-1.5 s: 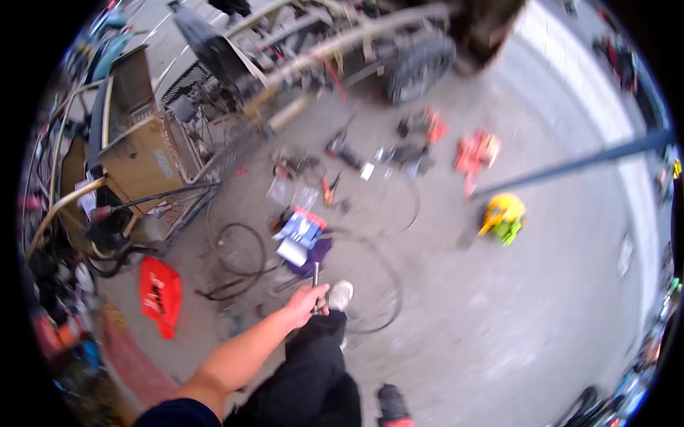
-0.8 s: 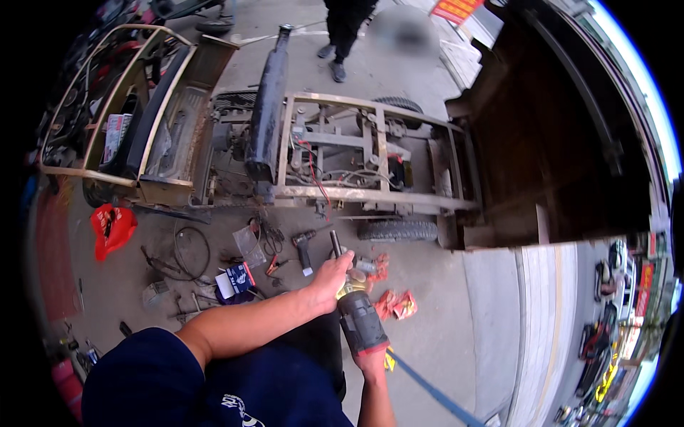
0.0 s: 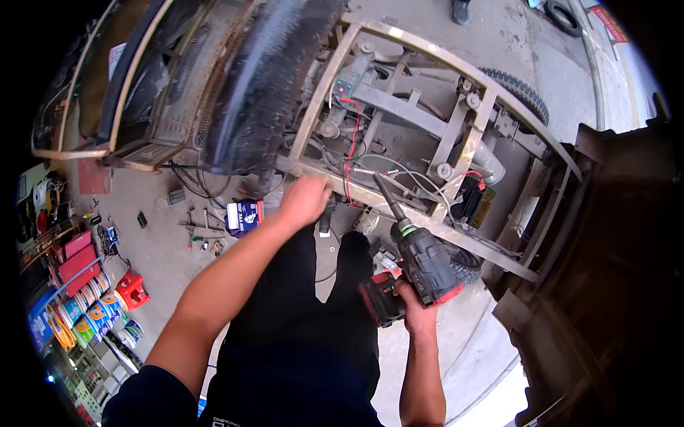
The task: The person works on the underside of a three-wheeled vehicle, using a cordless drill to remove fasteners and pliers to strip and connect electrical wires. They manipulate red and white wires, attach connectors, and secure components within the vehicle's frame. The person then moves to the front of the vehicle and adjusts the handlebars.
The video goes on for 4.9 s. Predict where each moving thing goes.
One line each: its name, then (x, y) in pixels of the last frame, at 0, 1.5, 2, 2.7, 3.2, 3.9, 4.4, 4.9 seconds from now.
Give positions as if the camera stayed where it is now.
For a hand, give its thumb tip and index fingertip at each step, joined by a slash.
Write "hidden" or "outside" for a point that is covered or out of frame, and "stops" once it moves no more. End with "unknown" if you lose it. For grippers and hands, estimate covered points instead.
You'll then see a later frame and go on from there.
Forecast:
black and red cordless impact wrench: (423, 267) (389, 233) (384, 244) (388, 233) (348, 203) (342, 214) (351, 209) (368, 208)
long metal socket: (386, 194) (368, 170) (374, 175) (367, 160) (356, 132) (357, 135) (363, 131) (373, 122)
cable with red terminal cap: hidden (376, 172) (375, 165) (374, 164) (377, 165) (388, 169) (385, 169) (378, 152)
left hand: (329, 192)/(326, 188) (343, 163)/(344, 158) (341, 166)/(346, 161) (352, 159)/(356, 153) (358, 157)/(363, 147) (362, 160)/(361, 157) (357, 159)/(351, 157) (365, 143)/(350, 147)
right hand: (398, 285)/(403, 271) (374, 258)/(379, 242) (369, 267)/(371, 245) (368, 263)/(371, 244) (338, 226)/(363, 220) (307, 232)/(332, 228) (326, 234)/(340, 233) (345, 230)/(366, 218)

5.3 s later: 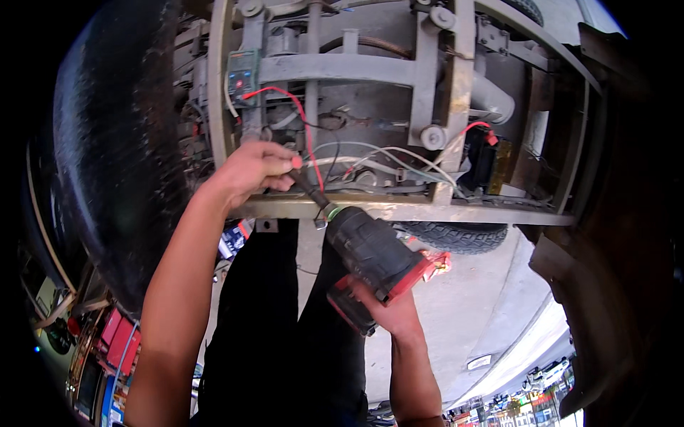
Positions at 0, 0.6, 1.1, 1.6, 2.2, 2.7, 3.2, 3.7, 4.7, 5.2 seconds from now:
black and red cordless impact wrench: (373, 256) (382, 251) (474, 238) (508, 178) (467, 173) stops
long metal socket: (306, 185) (312, 187) (423, 131) (487, 105) (482, 102) stops
short white wire piece: (228, 96) (228, 96) (228, 96) (228, 96) (228, 96) (274, 126) (339, 173) (323, 154) (313, 158) (314, 139)
cable with red terminal cap: (315, 162) (326, 161) (321, 167) (323, 169) (338, 185) (344, 187) (341, 202) (331, 192) (329, 187) (343, 190)
left hand: (289, 163)/(297, 163) (298, 162)/(307, 160) (292, 170)/(300, 169) (293, 175)/(300, 173) (310, 193)/(311, 193) (311, 198)/(311, 198) (318, 214)/(313, 208) (314, 200)/(310, 193) (319, 198)/(316, 194) (325, 191)/(321, 188)
right hand: (351, 286)/(356, 261) (374, 277)/(367, 255) (447, 257)/(445, 253) (509, 179)/(498, 178) (318, 129)/(325, 124) (245, 124)/(252, 119) (351, 210)/(358, 182) (326, 194)/(324, 179) (323, 175)/(313, 151) (333, 179)/(327, 170)

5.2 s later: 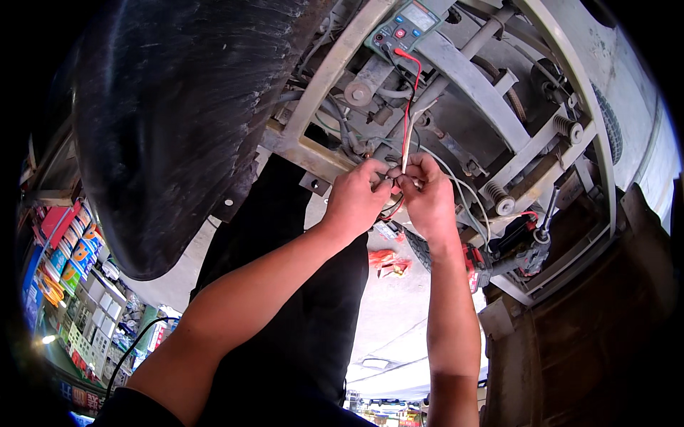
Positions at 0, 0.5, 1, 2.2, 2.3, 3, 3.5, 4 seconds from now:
short white wire piece: (409, 130) (417, 121) (425, 126) (380, 109) (380, 108) (376, 96) (381, 98) (377, 95)
cable with red terminal cap: (395, 187) hidden hidden (376, 169) (375, 167) (361, 158) (365, 158) (367, 158)
left hand: (388, 184)/(383, 177) (391, 179)/(384, 173) (410, 183)/(401, 174) (356, 160)/(355, 159) (357, 158)/(355, 156) (344, 146)/(348, 138) (344, 156)/(351, 149) (347, 154)/(354, 145)
right hand: (402, 179)/(402, 166) (401, 188)/(403, 171) (420, 176)/(419, 163) (374, 165)/(379, 162) (376, 163)/(379, 160) (366, 157)/(365, 151) (368, 159)/(369, 154) (367, 160)/(373, 150)

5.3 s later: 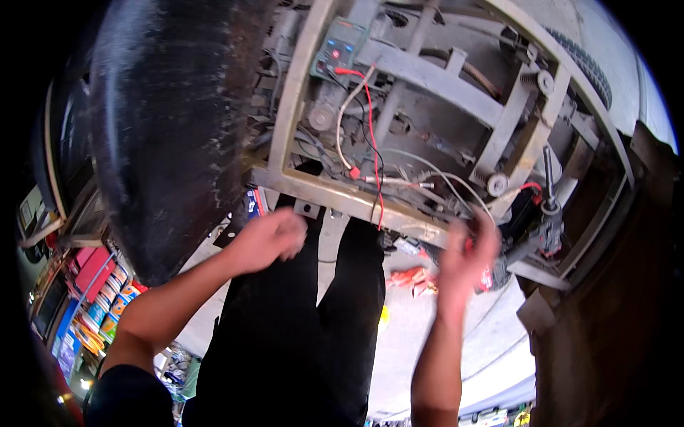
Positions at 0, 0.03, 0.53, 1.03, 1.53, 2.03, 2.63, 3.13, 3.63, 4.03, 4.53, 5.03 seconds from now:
black and red cordless impact wrench: (538, 239) (538, 239) (536, 245) (450, 297) (457, 283) (471, 266) (467, 243) (442, 214) (435, 216) (403, 224) (399, 236) (396, 233)
long metal socket: (549, 171) (549, 171) (543, 169) (383, 213) (384, 219) (401, 201) (399, 187) (408, 186) (393, 187) (382, 189) (369, 191) (361, 184)
left hand: (299, 237)/(300, 237) (284, 251)/(285, 250) (387, 205)/(391, 208) (340, 175)/(351, 178) (355, 193)/(370, 195) (371, 183)/(379, 183) (376, 174)/(380, 168) (391, 170)/(391, 170) (384, 172)/(384, 169) (410, 188)/(411, 177) (414, 184)/(368, 162) (418, 186)/(381, 160)
right hand: (455, 229)/(470, 215) (479, 239)/(496, 231) (517, 241)/(525, 242) (422, 311)/(435, 294) (435, 301)/(447, 283) (450, 285)/(455, 281) (444, 263)/(451, 260) (425, 247)/(436, 235) (415, 248)/(427, 233) (401, 255)/(407, 240) (403, 266)/(425, 223) (402, 257)/(420, 219)

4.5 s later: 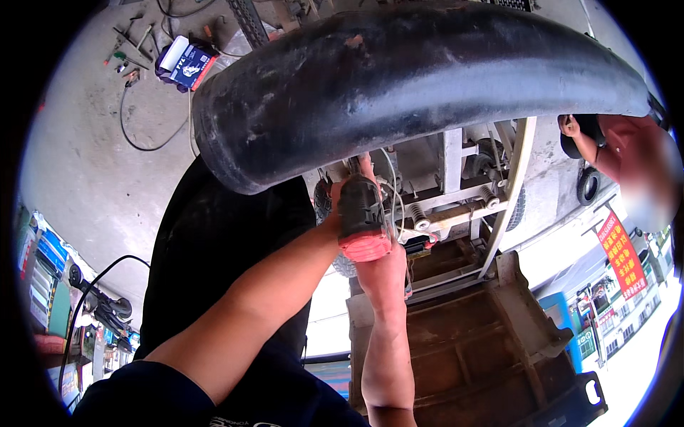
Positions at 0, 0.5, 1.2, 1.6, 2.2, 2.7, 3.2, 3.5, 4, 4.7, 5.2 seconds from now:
black and red cordless impact wrench: (362, 219) (363, 215) (366, 222) (365, 227) (355, 220) (343, 215) (338, 213) (339, 208) (348, 208) stops
long metal socket: (354, 167) (353, 158) hidden hidden (358, 157) (360, 158) (375, 167) (378, 174) (381, 187) (383, 177) (385, 179)
left hand: (372, 180)/(365, 143) (368, 180)/(361, 142) (377, 200)/(379, 190) (357, 189)/(368, 189) (361, 198)/(358, 187) (355, 184)/(350, 148) (320, 214)/(320, 206) (356, 151)/(358, 144) (338, 136)/(343, 128) (339, 145)/(341, 138) (337, 138)/(340, 135)
right hand: (354, 242)/(380, 221) (359, 236)/(381, 217) (364, 241)/(380, 221) (361, 242)/(379, 224) (356, 235)/(375, 224) (353, 235)/(368, 223) (358, 234)/(364, 226) (350, 233)/(358, 225) (352, 224)/(360, 219) (355, 227)/(360, 218) (360, 226)/(362, 222)

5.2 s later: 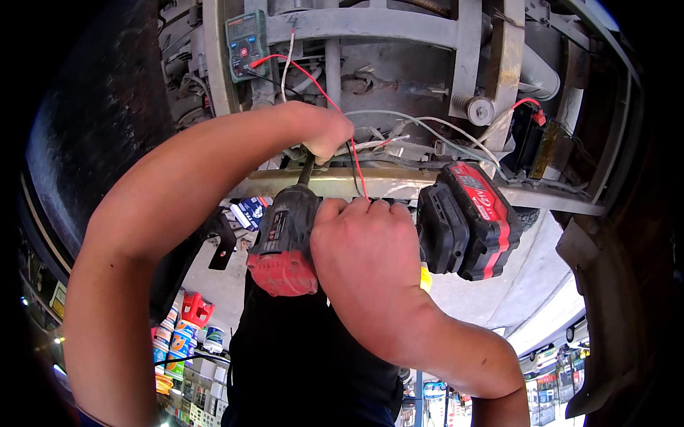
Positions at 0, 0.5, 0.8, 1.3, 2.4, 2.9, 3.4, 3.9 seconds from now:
black and red cordless impact wrench: (289, 240) (291, 241) (291, 242) (309, 242) (330, 284) (514, 156) (519, 134) (522, 133)
long metal socket: (306, 171) (305, 173) (300, 176) (284, 181) (277, 197) (554, 80) (535, 58) (526, 54)
short white wire piece: (286, 66) (286, 66) (286, 66) (286, 66) (286, 66) (296, 89) (335, 154) (353, 147)
cable with red terminal cap: (353, 147) (372, 144) (378, 144) hidden (324, 157) stops
left hand: (314, 161)/(322, 152) (318, 162)/(332, 153) (323, 158)/(338, 152) (328, 158)/(351, 151) (359, 135)/(356, 124) (302, 105)/(287, 117) (320, 158)/(323, 153) (345, 176)/(355, 155)
right hand: (344, 234)/(352, 223) (351, 236)/(352, 225) (345, 234)/(332, 202) (361, 232)/(361, 231) (385, 273)/(377, 239) (512, 203)/(539, 164) (522, 165)/(544, 136) (543, 162)/(555, 133)

